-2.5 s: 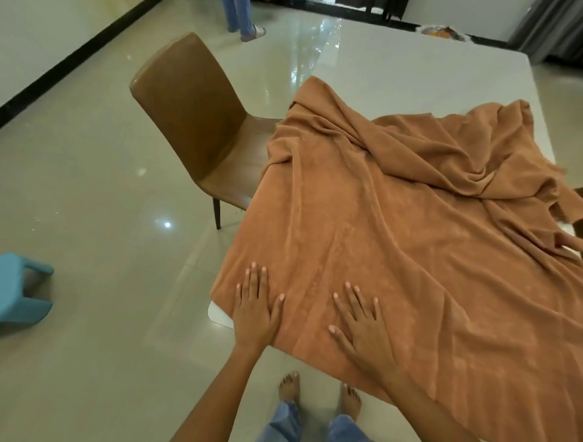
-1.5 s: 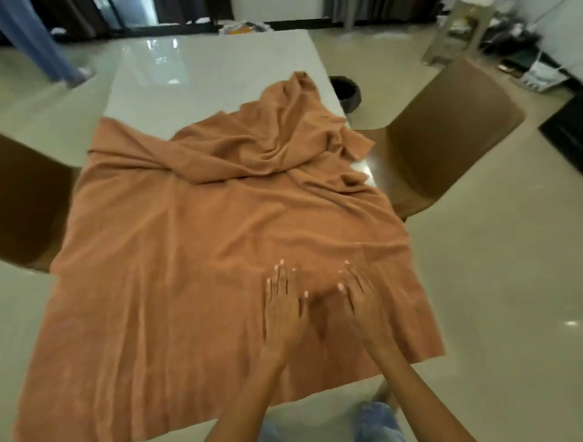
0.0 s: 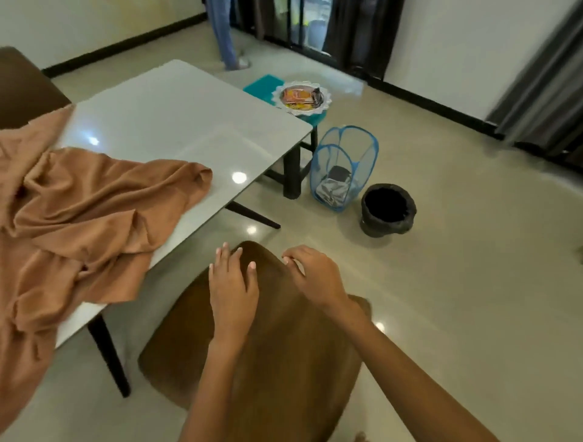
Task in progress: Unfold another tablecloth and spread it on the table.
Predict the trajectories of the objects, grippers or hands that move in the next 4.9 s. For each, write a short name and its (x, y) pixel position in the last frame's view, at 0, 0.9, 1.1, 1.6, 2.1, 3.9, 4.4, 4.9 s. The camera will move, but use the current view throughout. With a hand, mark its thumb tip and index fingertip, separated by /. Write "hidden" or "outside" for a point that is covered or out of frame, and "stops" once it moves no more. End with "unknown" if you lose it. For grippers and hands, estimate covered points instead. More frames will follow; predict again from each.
orange tablecloth: (55, 228) (55, 228) (55, 228) (55, 228) (25, 256) outside outside outside
left hand: (249, 262)/(239, 248) (302, 146)/(286, 145) (269, 138)/(252, 142) (196, 140)/(169, 154) (119, 137)/(120, 141) outside (73, 173)/(46, 183) outside
right hand: (286, 258)/(283, 257) (315, 131)/(310, 135) (272, 117)/(268, 123) (198, 128)/(197, 132) (140, 135)/(134, 141) (13, 120)/(11, 122) (35, 163)/(13, 160) (53, 171)/(5, 146)

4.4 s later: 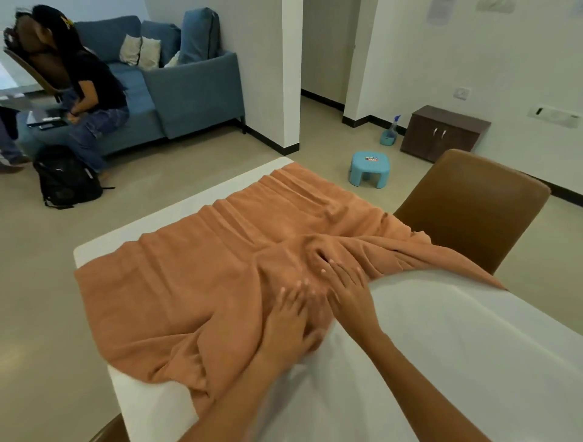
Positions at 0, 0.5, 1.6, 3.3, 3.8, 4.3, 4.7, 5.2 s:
orange tablecloth: (251, 269) (249, 268) (288, 307) (297, 344) (305, 362) (309, 378) (321, 378) (362, 360)
left hand: (317, 334)/(308, 302) (298, 277)/(298, 254) (243, 313)/(234, 289) (265, 305)/(257, 282) (288, 329)/(283, 304) (379, 405)/(364, 357) outside/(413, 391) outside/(420, 406)
right hand: (324, 291)/(322, 272) (311, 315)/(329, 266) (386, 401)/(384, 392) outside outside outside outside outside

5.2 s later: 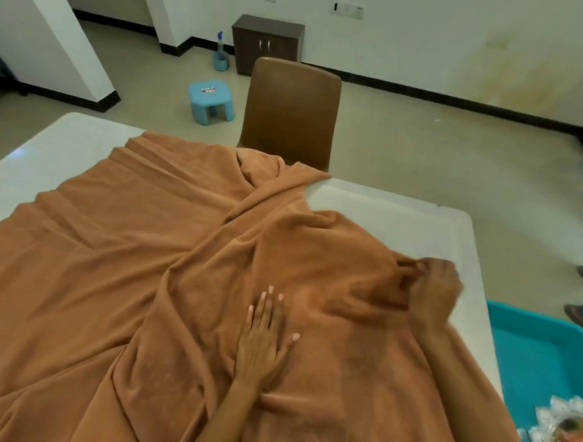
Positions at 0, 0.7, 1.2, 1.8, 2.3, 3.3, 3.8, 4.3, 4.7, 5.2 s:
orange tablecloth: (214, 292) (209, 254) (204, 252) (173, 268) (202, 250) (209, 252) (218, 248) (227, 244) (231, 238) (228, 229)
left hand: (296, 329)/(276, 297) (208, 208)/(200, 195) (121, 241)/(107, 221) (205, 211)/(192, 197) (209, 218)/(192, 201) (200, 219)/(184, 205) unknown
right hand: (421, 273)/(418, 274) (325, 220)/(326, 219) (309, 256)/(307, 252) (295, 238)/(295, 238) (309, 208)/(304, 215) (301, 243)/(299, 237) unknown

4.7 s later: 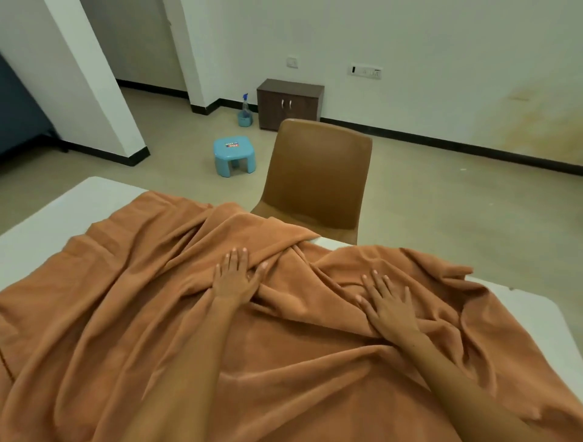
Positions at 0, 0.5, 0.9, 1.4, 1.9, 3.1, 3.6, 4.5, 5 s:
orange tablecloth: (251, 333) (248, 327) (256, 361) outside outside (343, 377) (348, 363) (367, 397) (348, 387)
left hand: (262, 264)/(242, 246) (308, 298)/(290, 269) outside/(386, 405) outside outside (493, 403)/(456, 365) (526, 409)/(496, 374) outside outside/(464, 422)
right hand: (361, 292)/(366, 269) (396, 332)/(407, 317) (421, 412)/(436, 380) outside outside (525, 367)/(515, 327) (513, 335)/(522, 310) (564, 414)/(548, 408) (505, 408)/(489, 380)

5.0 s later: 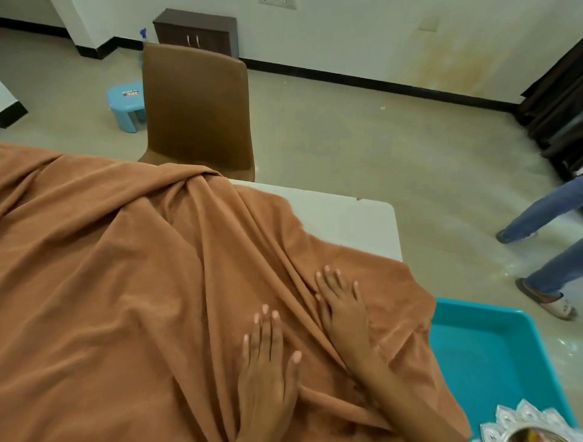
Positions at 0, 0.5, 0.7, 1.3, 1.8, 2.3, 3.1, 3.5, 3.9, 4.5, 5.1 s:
orange tablecloth: (159, 301) (169, 297) (170, 296) (170, 288) (171, 285) (182, 278) (138, 350) (107, 387) (92, 343) stops
left hand: (294, 345)/(276, 311) (291, 304)/(270, 275) (279, 304)/(256, 275) (288, 301)/(268, 277) (290, 301)/(273, 284) (324, 258)/(302, 231) outside outside outside unknown
right hand: (316, 294)/(314, 276) (357, 233)/(355, 228) (315, 292)/(339, 317) (330, 259)/(329, 246) (369, 203)/(380, 175) (340, 222)/(358, 206) outside/(355, 406) outside outside unknown

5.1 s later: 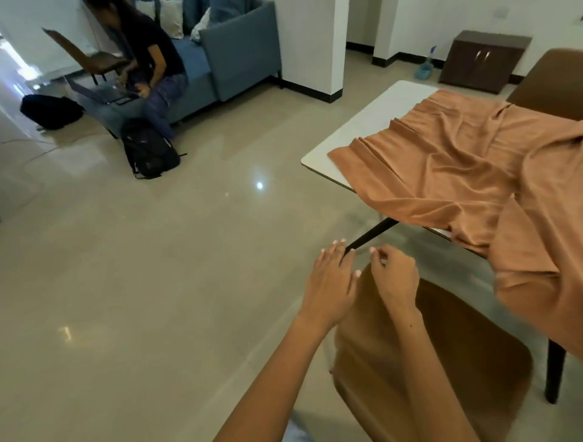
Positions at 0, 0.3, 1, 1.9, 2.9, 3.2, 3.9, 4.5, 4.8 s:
orange tablecloth: (506, 187) (506, 187) (532, 208) (511, 228) (481, 211) (475, 216) (470, 212) stops
left hand: (357, 265)/(352, 245) (323, 201)/(329, 195) (344, 125)/(355, 132) (407, 113)/(423, 121) (388, 97)/(398, 101) (392, 91)/(407, 93) (384, 91)/(400, 96) (381, 94)/(385, 102) (386, 91)/(399, 96)
right hand: (374, 249)/(373, 252) (349, 206)/(349, 212) (359, 150)/(366, 159) (367, 137)/(377, 150) (350, 122)/(355, 136) (365, 122)/(372, 137) (358, 120)/(366, 133) (350, 116)/(354, 132) (358, 117)/(366, 130)

